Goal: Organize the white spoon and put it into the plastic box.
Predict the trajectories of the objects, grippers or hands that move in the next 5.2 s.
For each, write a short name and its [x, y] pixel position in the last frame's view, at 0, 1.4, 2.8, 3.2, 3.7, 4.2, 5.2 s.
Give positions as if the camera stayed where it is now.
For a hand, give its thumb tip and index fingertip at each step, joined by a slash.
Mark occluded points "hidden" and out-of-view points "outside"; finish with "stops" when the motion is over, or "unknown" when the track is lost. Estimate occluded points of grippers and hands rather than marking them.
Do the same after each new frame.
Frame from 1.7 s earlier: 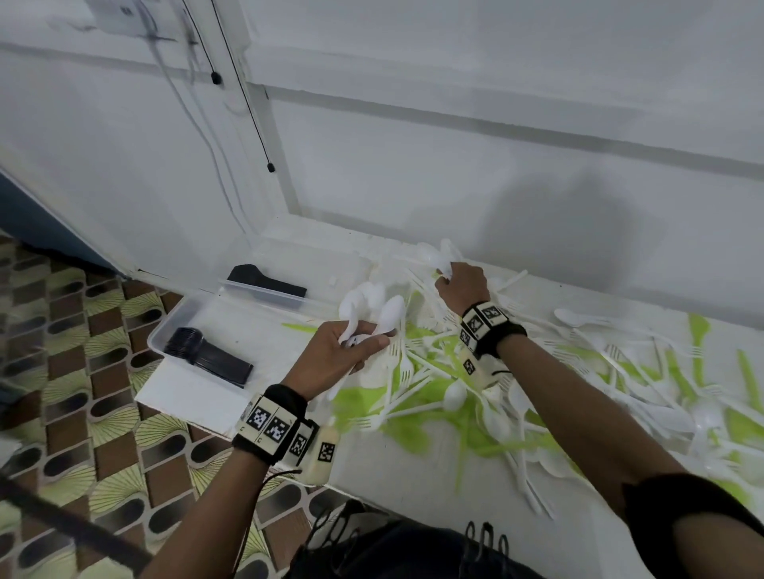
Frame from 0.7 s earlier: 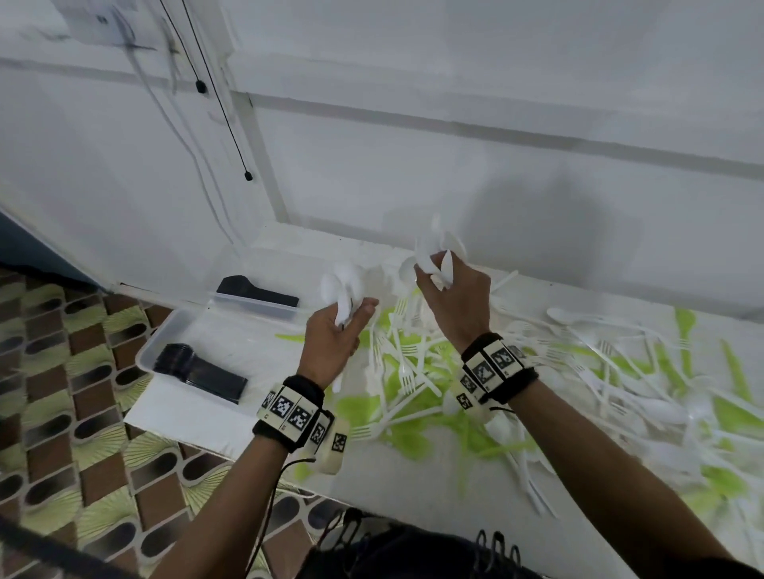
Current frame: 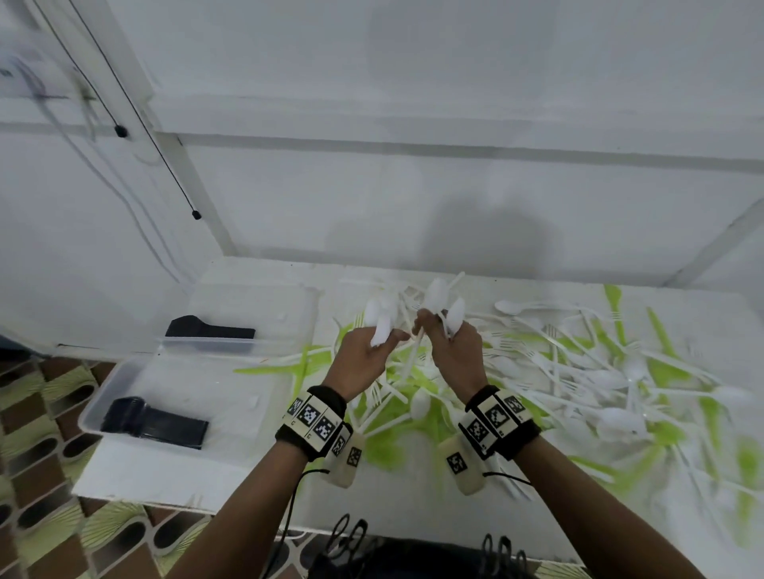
bunch of white plastic spoons: [381, 320] [376, 276] [349, 336] [348, 324] [385, 344] [436, 523] outside
smaller bunch of white plastic spoons: [444, 310] [462, 307] [441, 316] [427, 324] [438, 352] [508, 509] outside
left hand: [397, 329]/[404, 342] [366, 291]/[363, 285] [360, 350]/[361, 364] [362, 338]/[362, 355] [404, 364]/[407, 375] [482, 567]/[461, 564] outside
right hand: [426, 310]/[417, 329] [449, 312]/[439, 325] [432, 321]/[420, 332] [419, 333]/[405, 345] [428, 369]/[424, 376] [490, 528]/[481, 543] outside

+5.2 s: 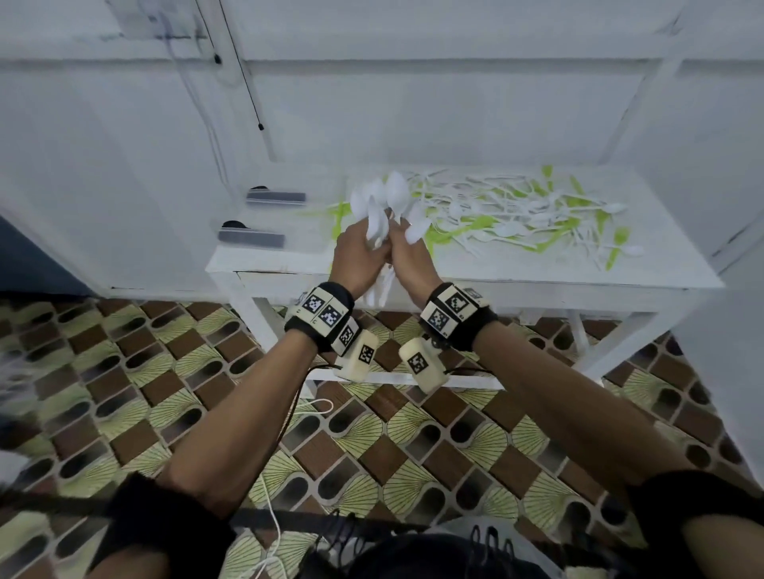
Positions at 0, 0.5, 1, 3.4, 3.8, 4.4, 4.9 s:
bunch of white plastic spoons: [376, 215] [390, 257] [375, 259] [312, 320] [314, 325] [306, 281] [359, 168]
smaller bunch of white plastic spoons: [406, 215] [417, 243] hidden hidden hidden hidden hidden
left hand: [391, 236]/[395, 225] [412, 277]/[413, 254] [399, 286]/[386, 259] [318, 325]/[316, 314] [320, 336]/[319, 322] [318, 292]/[315, 280] [371, 181]/[365, 182]
right hand: [387, 214]/[375, 214] [403, 239]/[385, 253] [369, 257]/[368, 262] unknown

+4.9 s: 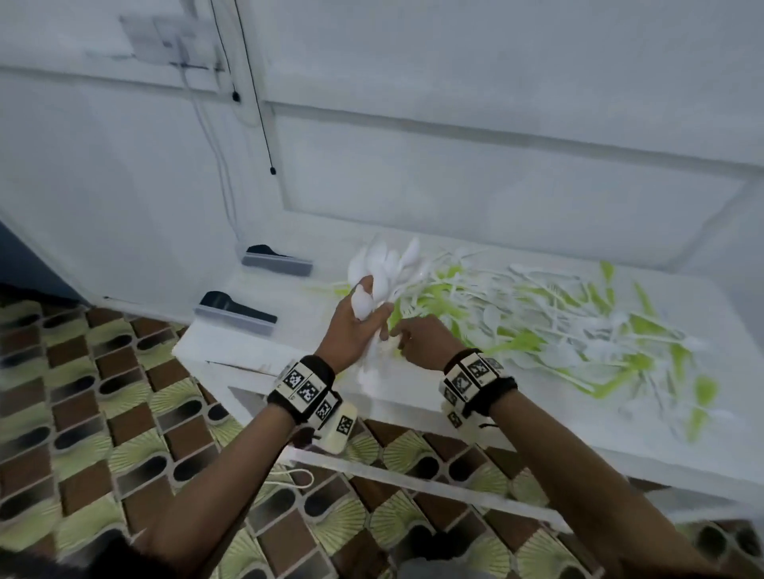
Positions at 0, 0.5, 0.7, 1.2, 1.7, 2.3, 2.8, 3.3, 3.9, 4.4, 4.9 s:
bunch of white plastic spoons: [377, 281] [414, 240] [419, 239] [417, 234] [424, 244] [433, 239] [426, 257] [412, 233] [390, 234] [386, 228] [422, 218]
smaller bunch of white plastic spoons: hidden hidden hidden hidden hidden [471, 244] [483, 260] [484, 229] [467, 228] [474, 236] [488, 208]
left hand: [390, 303]/[383, 296] [423, 259]/[424, 245] [427, 255]/[427, 244] [436, 246]/[433, 239] [437, 253]/[443, 249] [448, 250]/[449, 254] [441, 266]/[449, 271] [424, 240]/[430, 257] [404, 239]/[409, 256] [396, 234]/[403, 246] [435, 231]/[438, 228]
right hand: [409, 343]/[396, 338] [442, 306]/[446, 304] [458, 256]/[447, 264] [437, 232]/[433, 245] [447, 252]/[435, 267] [460, 261]/[452, 268] [485, 279]/[473, 281] [477, 245]/[461, 241] [455, 240]/[468, 248] [468, 253]/[478, 258] [481, 218]/[485, 204]

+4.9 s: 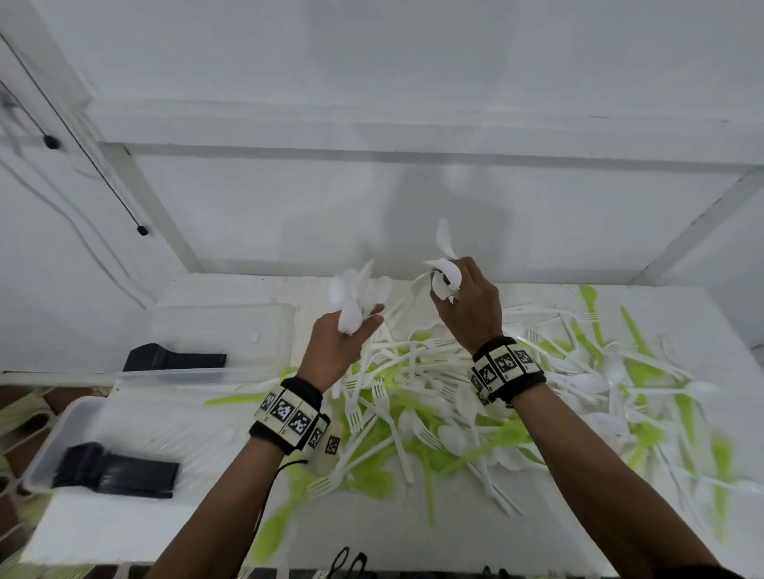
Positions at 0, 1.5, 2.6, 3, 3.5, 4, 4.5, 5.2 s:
bunch of white plastic spoons: [356, 301] [461, 396] [361, 343] [367, 352] [461, 414] [453, 409] [406, 331] [366, 332]
smaller bunch of white plastic spoons: [443, 270] [520, 333] [432, 389] [440, 382] [506, 313] [497, 338] [470, 365] [449, 352]
left hand: [376, 318]/[380, 310] [476, 424]/[457, 422] [388, 368]/[385, 371] [391, 372]/[388, 380] [470, 435]/[455, 406] [447, 441]/[436, 421] [439, 359]/[407, 368] [400, 334]/[398, 350]
right hand: [435, 284]/[438, 263] [501, 342]/[495, 367] [438, 419]/[452, 395] [439, 406]/[471, 398] [498, 334]/[493, 338] [487, 350]/[486, 362] [455, 383]/[471, 406] [436, 363]/[445, 394]

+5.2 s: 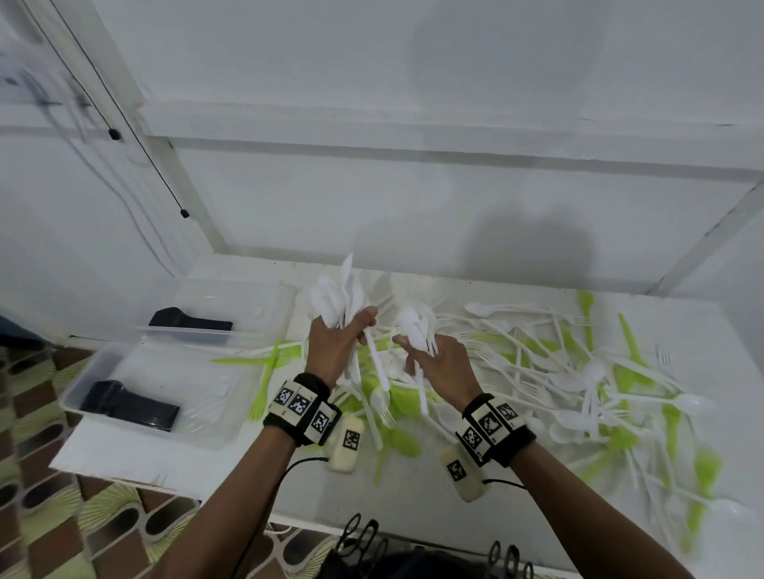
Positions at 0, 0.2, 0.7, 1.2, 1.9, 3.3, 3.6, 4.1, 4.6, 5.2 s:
bunch of white plastic spoons: [339, 303] [337, 317] [305, 327] [292, 326] [313, 329] [402, 356] [394, 353] [380, 343] [374, 324] [369, 322]
smaller bunch of white plastic spoons: [417, 331] [405, 345] [379, 322] [393, 346] [402, 355] [480, 346] [468, 341] [453, 336] [441, 329] [414, 329]
left hand: [369, 308]/[368, 324] [362, 329]/[359, 339] [337, 349]/[323, 356] [321, 343]/[316, 343] [340, 349]/[336, 349] [393, 373]/[383, 358] [379, 368]/[375, 349] [369, 360]/[356, 341] [361, 344]/[348, 325] [358, 345]/[345, 328]
right hand: [402, 339]/[409, 369] [398, 365]/[406, 374] [396, 342]/[384, 322] [410, 353]/[404, 339] [424, 354]/[410, 346] [493, 369]/[493, 379] [476, 366]/[476, 368] [446, 357]/[458, 361] [441, 350]/[455, 356] [390, 354]/[399, 358]

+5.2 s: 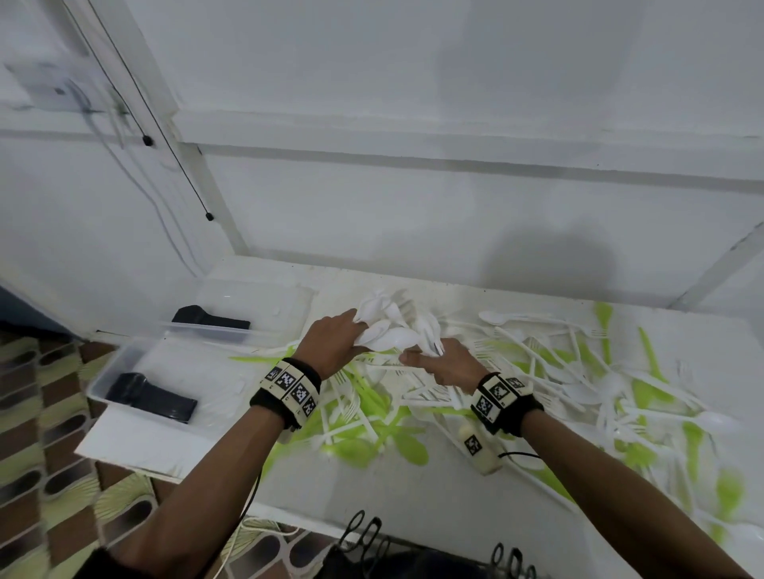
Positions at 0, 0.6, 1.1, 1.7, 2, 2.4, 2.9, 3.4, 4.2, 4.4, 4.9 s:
bunch of white plastic spoons: [382, 326] [367, 317] [409, 356] [381, 326] [342, 327] [328, 320] [336, 338] [329, 386] [339, 359] [334, 347] [334, 312]
smaller bunch of white plastic spoons: [427, 334] [436, 332] [483, 321] [461, 326] [442, 328] [416, 328] [412, 335] [400, 337] [432, 334] [429, 337] [443, 328]
left hand: [371, 348]/[359, 331] [371, 334]/[355, 344] [398, 376]/[392, 365] [388, 352]/[375, 362] [362, 347]/[356, 354] [356, 338]/[355, 341] [349, 360]/[340, 366] [337, 411]/[311, 408] [327, 379]/[314, 366] [322, 372]/[307, 365] [343, 336]/[330, 334]
right hand: [402, 358]/[412, 363] [432, 355]/[429, 370] [471, 335]/[480, 359] [450, 348]/[450, 361] [435, 340]/[424, 343] [406, 346]/[397, 360] [401, 349]/[418, 370] [393, 355]/[390, 367] [421, 346]/[416, 359] [417, 351]/[412, 361] [429, 340]/[433, 355]

